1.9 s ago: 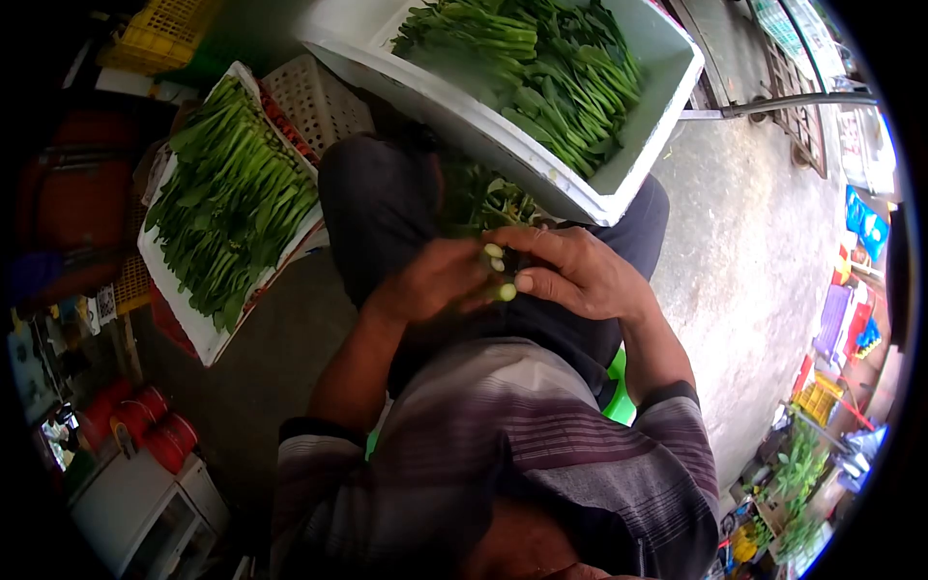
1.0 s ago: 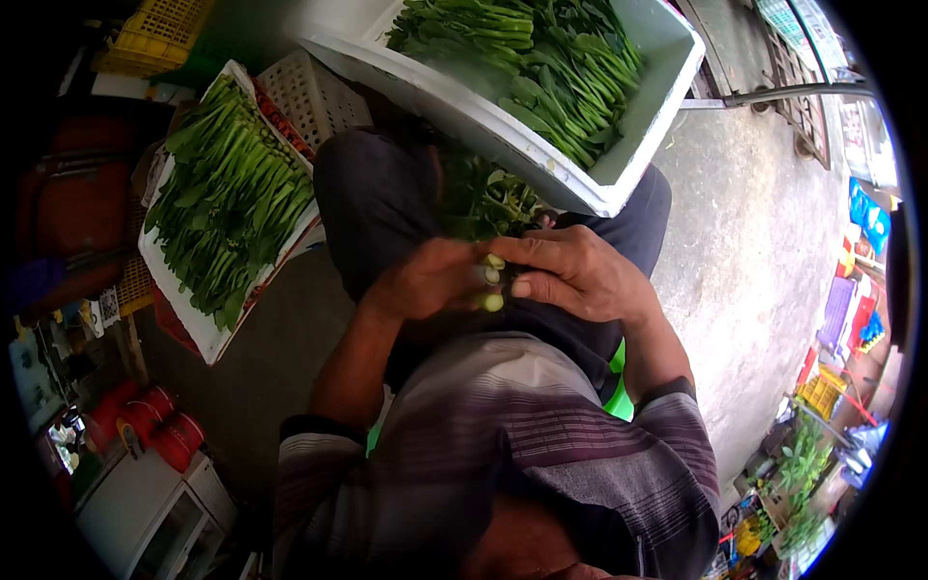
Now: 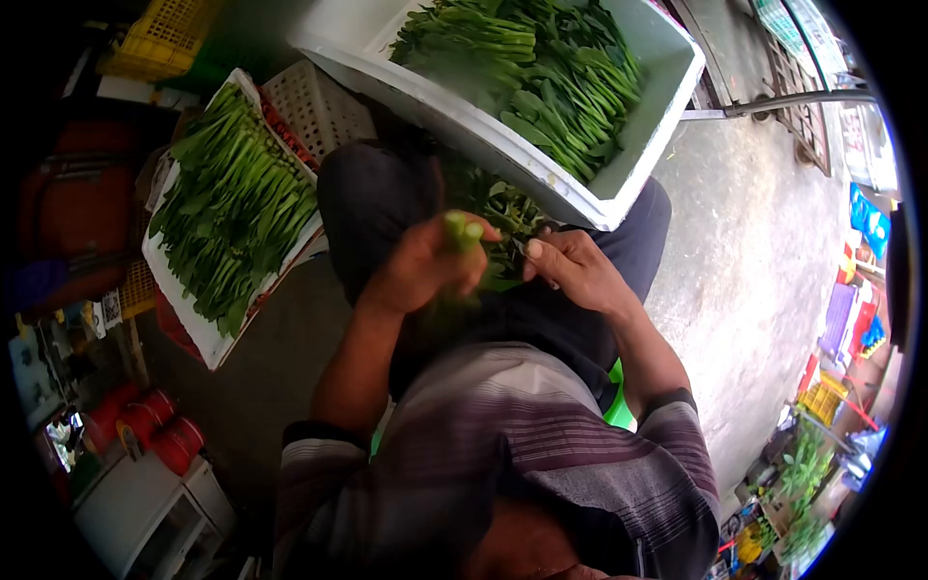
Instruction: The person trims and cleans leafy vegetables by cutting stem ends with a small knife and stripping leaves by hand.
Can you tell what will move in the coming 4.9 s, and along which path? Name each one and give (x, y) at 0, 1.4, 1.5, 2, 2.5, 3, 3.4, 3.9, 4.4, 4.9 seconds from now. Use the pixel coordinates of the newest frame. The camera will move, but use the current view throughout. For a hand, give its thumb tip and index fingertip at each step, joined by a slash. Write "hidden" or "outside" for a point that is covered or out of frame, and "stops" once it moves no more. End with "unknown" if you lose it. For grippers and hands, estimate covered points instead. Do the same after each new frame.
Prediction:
small knife with red-tipped handle: (522, 248) (587, 110) (592, 117) (592, 222) (539, 227) (523, 104) (513, 54) (670, 122) (572, 150) (541, 190)
bunch of leafy green stalks: (460, 261) (439, 215) (447, 218) (515, 230) (497, 237) (452, 232) (443, 227) (346, 183) (481, 234) (465, 216)
leafy green stalk: hidden hidden hidden hidden hidden hidden hidden (545, 152) (525, 247) (478, 217)
left hand: (467, 256)/(488, 240) (447, 190)/(453, 195) (451, 197)/(458, 194) (526, 221)/(529, 188) (506, 226)/(507, 216) (437, 194)/(442, 183) (433, 192)/(437, 187) (366, 147)/(366, 139) (505, 203)/(515, 177) (478, 170)/(479, 153)
right hand: (525, 255)/(524, 264) (529, 67)/(531, 76) (545, 93)/(542, 100) (561, 182)/(541, 195) (531, 247)/(535, 196) (519, 65)/(528, 66) (508, 67)/(521, 60) (623, 128)/(616, 106) (532, 174)/(523, 154) (508, 207)/(509, 180)

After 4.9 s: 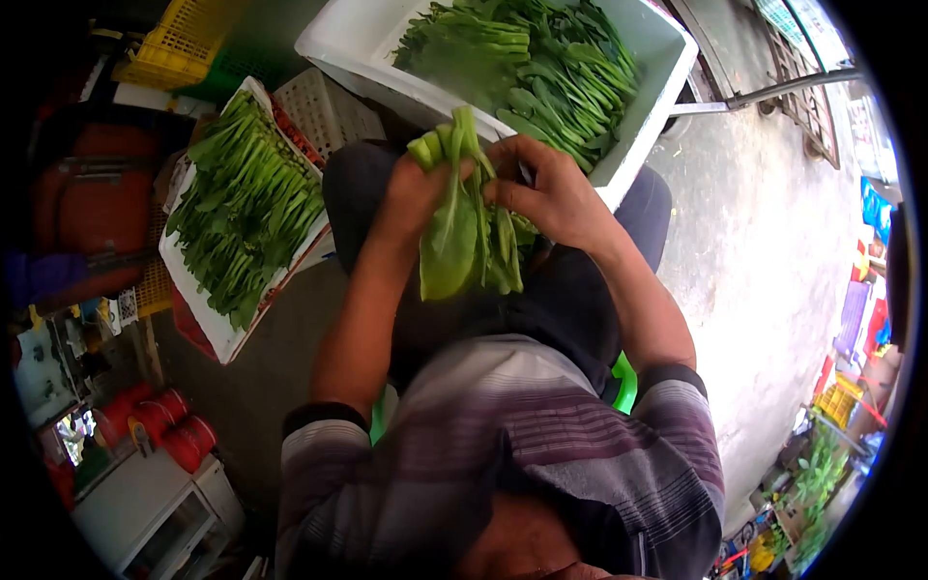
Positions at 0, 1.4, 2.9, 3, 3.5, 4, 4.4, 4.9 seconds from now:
small knife with red-tipped handle: (525, 174) (495, 181) (507, 35) (518, 38) (592, 68) (609, 94) (570, 147) (538, 178)
bunch of leafy green stalks: (455, 203) (457, 220) (452, 139) (449, 136) (455, 146) (461, 147) (481, 189) (485, 222)
leafy green stalk: hidden hidden hidden hidden (494, 39) (515, 147) (508, 199) hidden
left hand: (466, 159)/(468, 143) (423, 164)/(435, 157) (479, 90)/(489, 102) (476, 87)/(487, 98) (479, 91)/(484, 96) (498, 96)/(505, 89) (508, 136)/(514, 122) (486, 207)/(491, 191)
right hand: (493, 190)/(496, 167) (470, 204)/(460, 181) (522, 42)/(525, 38) (518, 38)/(522, 37) (543, 24)/(549, 26) (564, 106)/(559, 97) (522, 129)/(519, 111) (535, 198)/(517, 178)

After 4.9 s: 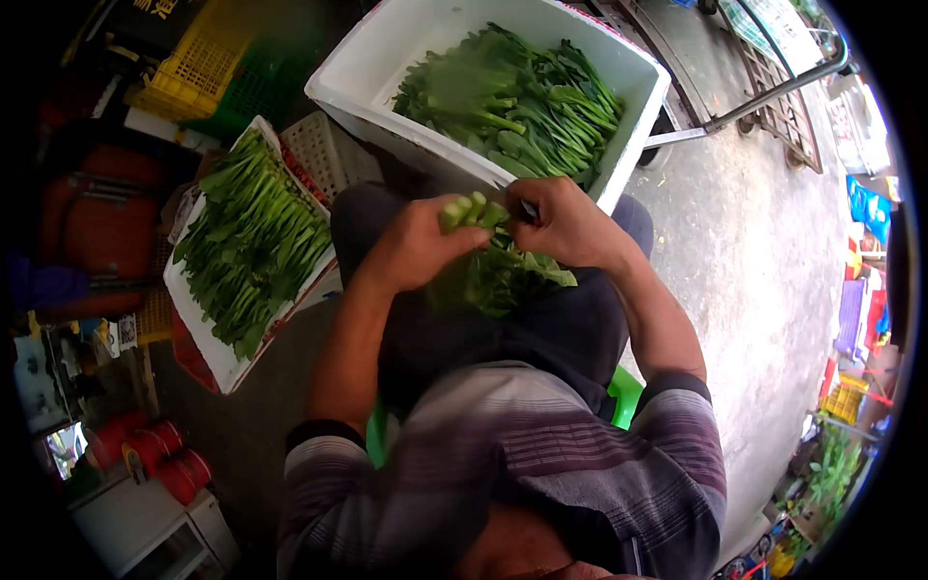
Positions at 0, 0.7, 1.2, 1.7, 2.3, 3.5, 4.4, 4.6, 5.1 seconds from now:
small knife with red-tipped handle: (525, 209) (576, 170) (507, 116) (608, 141) (552, 194) (519, 220) (495, 207) (500, 208) (542, 243)
bunch of leafy green stalks: (480, 249) (449, 240) (408, 227) (402, 217) (469, 223) (442, 234) (442, 243) (439, 247) (451, 242)
leafy green stalk: hidden hidden (463, 109) (490, 109) (489, 223) (463, 229) (455, 238) (448, 242) (459, 237)
left hand: (481, 236)/(484, 223) (454, 213)/(457, 198) (404, 197)/(403, 186) (403, 181)/(400, 170) (491, 195)/(494, 177) (450, 181)/(448, 175) (442, 196)/(443, 183) (446, 206)/(447, 194) (443, 198)/(449, 195)
right hand: (524, 226)/(507, 210) (542, 175)/(540, 165) (514, 127)/(522, 122) (561, 107)/(562, 117) (490, 167)/(509, 179) (478, 214)/(487, 218) (469, 221)/(473, 217) (479, 221)/(480, 217) (511, 243)/(508, 242)

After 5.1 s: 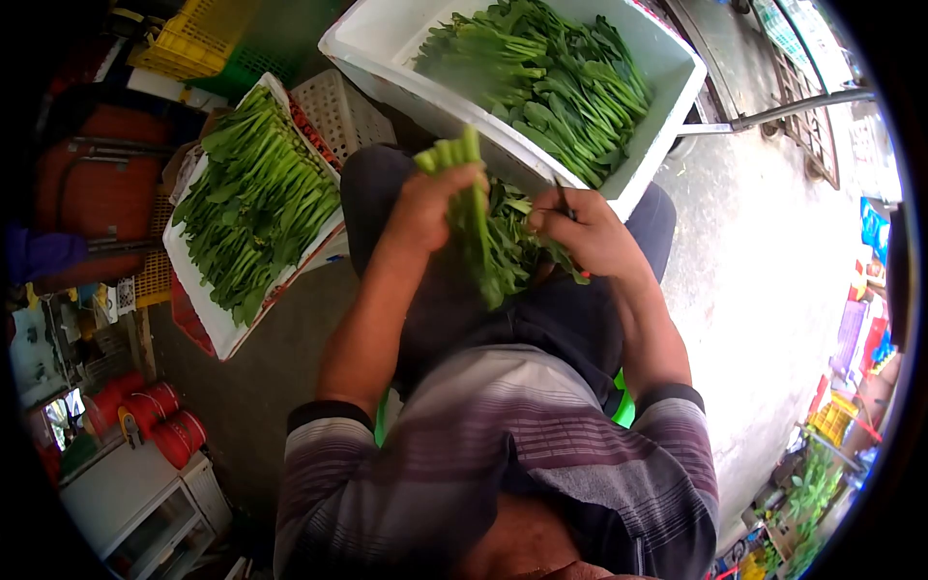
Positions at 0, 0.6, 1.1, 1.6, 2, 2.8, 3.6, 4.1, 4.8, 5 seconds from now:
small knife with red-tipped handle: (570, 225) (544, 204) (542, 211) (552, 214) (575, 218) (539, 248) (520, 266) (511, 264) (549, 110) (551, 125)
bunch of leafy green stalks: (471, 215) (505, 222) (511, 230) (510, 233) (516, 232) (488, 226) (175, 210) (201, 205) hidden hidden
left hand: (467, 167)/(473, 164) (515, 215)/(509, 191) (522, 230)/(518, 195) (518, 238)/(514, 206) (519, 234)/(517, 210) (513, 239)/(519, 200) (187, 196)/(175, 181) (224, 185)/(206, 176) (183, 179)/(178, 172) (204, 166)/(204, 155)
right hand: (537, 222)/(533, 220) (546, 216)/(544, 180) (547, 223)/(549, 195) (557, 222)/(545, 199) (573, 223)/(559, 205) (513, 201)/(520, 202) (470, 230)/(480, 220) (466, 229)/(478, 220) (517, 105)/(510, 96) (530, 48)/(541, 53)

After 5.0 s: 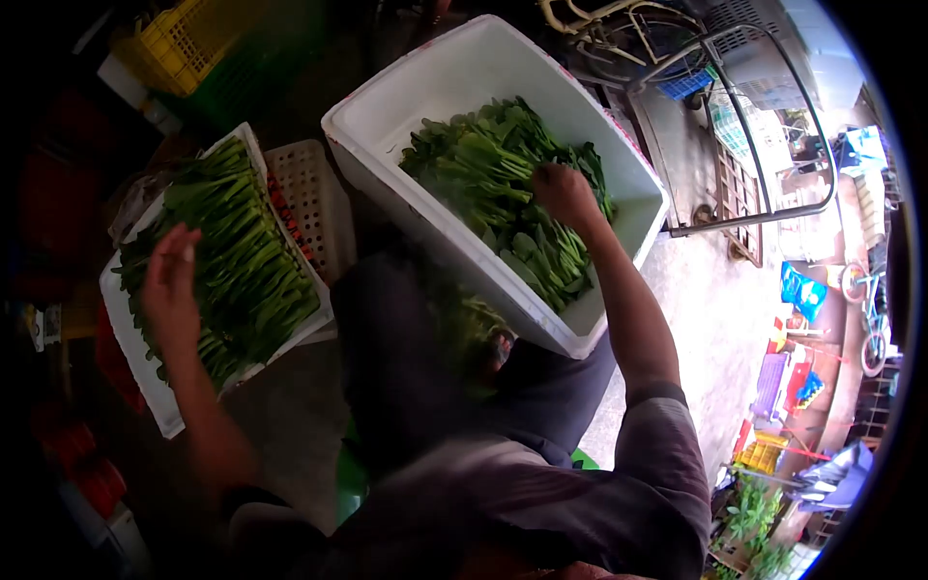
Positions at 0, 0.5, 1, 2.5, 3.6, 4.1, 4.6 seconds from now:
small knife with red-tipped handle: (569, 295) (563, 322) (557, 347) (536, 357) (534, 379) (527, 388) (565, 385)
leafy green stalk: hidden (488, 179) (509, 268) (501, 327) (502, 342) (497, 361) (514, 385)
left hand: (179, 248)/(177, 227) (359, 282)/(361, 257) (513, 290)/(514, 279) (498, 349)/(495, 342) (502, 355)/(501, 348) (506, 385)/(512, 386) (503, 408)/(508, 407)
right hand: (536, 182)/(541, 186) (527, 193)/(534, 193) (532, 331)/(523, 330) (519, 362)/(519, 353) (512, 358)/(511, 361) (504, 366)/(498, 366) (553, 355)/(523, 342)

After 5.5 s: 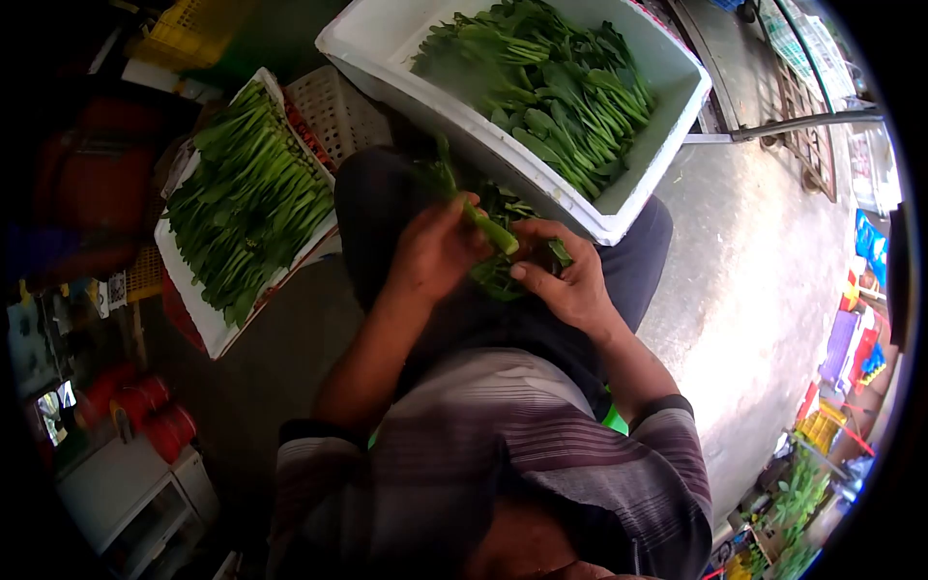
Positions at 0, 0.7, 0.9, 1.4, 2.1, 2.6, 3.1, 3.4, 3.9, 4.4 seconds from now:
small knife with red-tipped handle: hidden (541, 256) (536, 270) (526, 269) (533, 267) (531, 270) (535, 258) (542, 189) (546, 96) hidden
leafy green stalk: (476, 216) (515, 247) (513, 253) (518, 262) (512, 267) (511, 271) (498, 256) (468, 189) (415, 138) (407, 153)
left hand: (447, 201)/(469, 196) (507, 251)/(508, 235) (500, 261)/(503, 245) (508, 264)/(508, 248) (504, 269)/(502, 253) (499, 273)/(502, 257) (486, 258)/(491, 243) (438, 129)/(466, 121) (395, 64)/(403, 66) (393, 89)/(401, 93)
right hand: (517, 266)/(515, 228) (544, 261)/(538, 222) (537, 272)/(532, 223) (530, 283)/(524, 239) (530, 289)/(520, 243) (528, 287)/(516, 246) (534, 264)/(515, 246) (511, 277)/(512, 273) (542, 98)/(553, 97) (535, 88)/(544, 85)

